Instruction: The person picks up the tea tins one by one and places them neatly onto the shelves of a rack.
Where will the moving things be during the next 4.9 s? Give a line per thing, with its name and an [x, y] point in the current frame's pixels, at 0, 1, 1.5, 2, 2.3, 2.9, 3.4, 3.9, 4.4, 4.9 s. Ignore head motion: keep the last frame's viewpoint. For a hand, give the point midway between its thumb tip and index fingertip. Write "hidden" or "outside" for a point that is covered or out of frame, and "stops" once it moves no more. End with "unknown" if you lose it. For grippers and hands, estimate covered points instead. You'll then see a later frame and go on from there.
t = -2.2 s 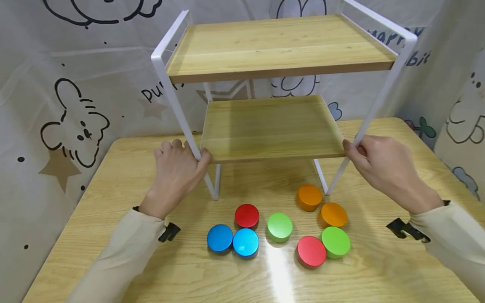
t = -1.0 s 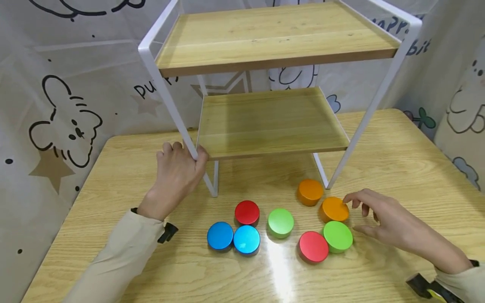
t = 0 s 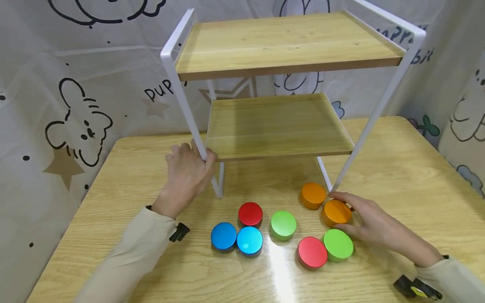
orange round tea tin: [336, 214] [322, 200] [307, 188] [292, 170] [279, 161] [255, 144] [243, 139] [237, 138] stops
right hand: [330, 209] [314, 196] [300, 184] [286, 167] [273, 159] [249, 142] [237, 137] [232, 135] [246, 132] [280, 140]

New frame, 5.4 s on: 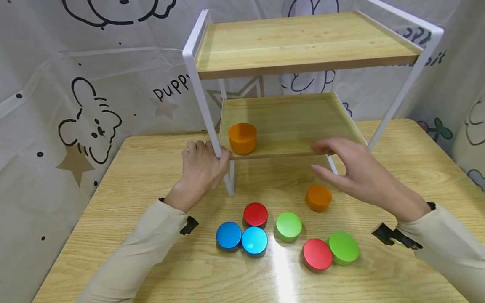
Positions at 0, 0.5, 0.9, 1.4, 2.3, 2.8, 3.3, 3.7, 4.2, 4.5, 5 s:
orange round tea tin: [318, 198] [318, 198] [318, 198] [319, 197] [319, 197] [315, 191] [306, 189] [299, 184] [290, 162] [284, 151] [282, 140]
right hand: [311, 161] [317, 179] [315, 189] [314, 195] [313, 193] [308, 189] [301, 187] [292, 181] [284, 161] [279, 150] [277, 139]

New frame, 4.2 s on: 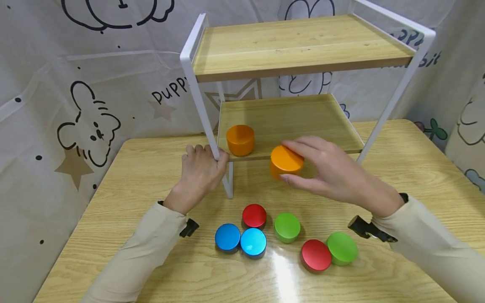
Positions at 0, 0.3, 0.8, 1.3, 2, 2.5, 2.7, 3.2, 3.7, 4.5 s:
orange round tea tin: [286, 162] [282, 151] [280, 141] [279, 138] [277, 138] stops
right hand: [281, 162] [276, 151] [274, 140] [273, 137] [271, 136] [269, 138] [269, 138] [272, 136] [287, 153] [280, 193]

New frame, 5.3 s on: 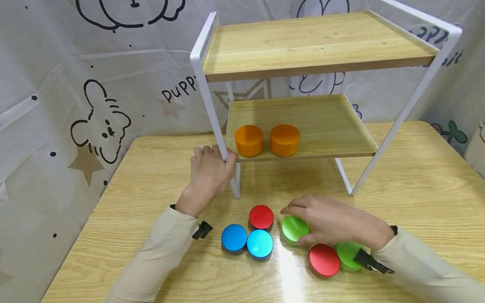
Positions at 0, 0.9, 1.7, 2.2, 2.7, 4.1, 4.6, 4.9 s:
green round tea tin: [295, 230] [296, 231] [299, 225] [305, 213] [313, 192] [324, 140] stops
right hand: [289, 225] [292, 230] [295, 221] [300, 208] [305, 189] [316, 139] [316, 137] [319, 135]

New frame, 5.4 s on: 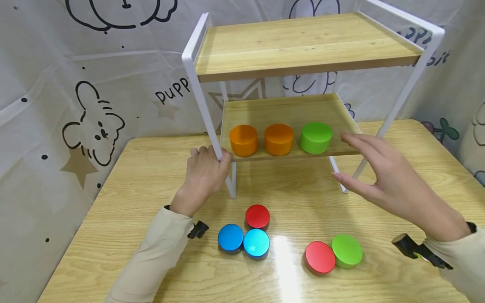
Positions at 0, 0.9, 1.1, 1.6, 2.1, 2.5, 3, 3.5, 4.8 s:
green round tea tin: [346, 251] [347, 252] [346, 252] [345, 237] [346, 218] [353, 184] [359, 162] [354, 147] [349, 137]
right hand: [333, 157] [337, 252] [336, 249] [335, 235] [336, 215] [343, 182] [350, 160] [346, 146] [343, 135]

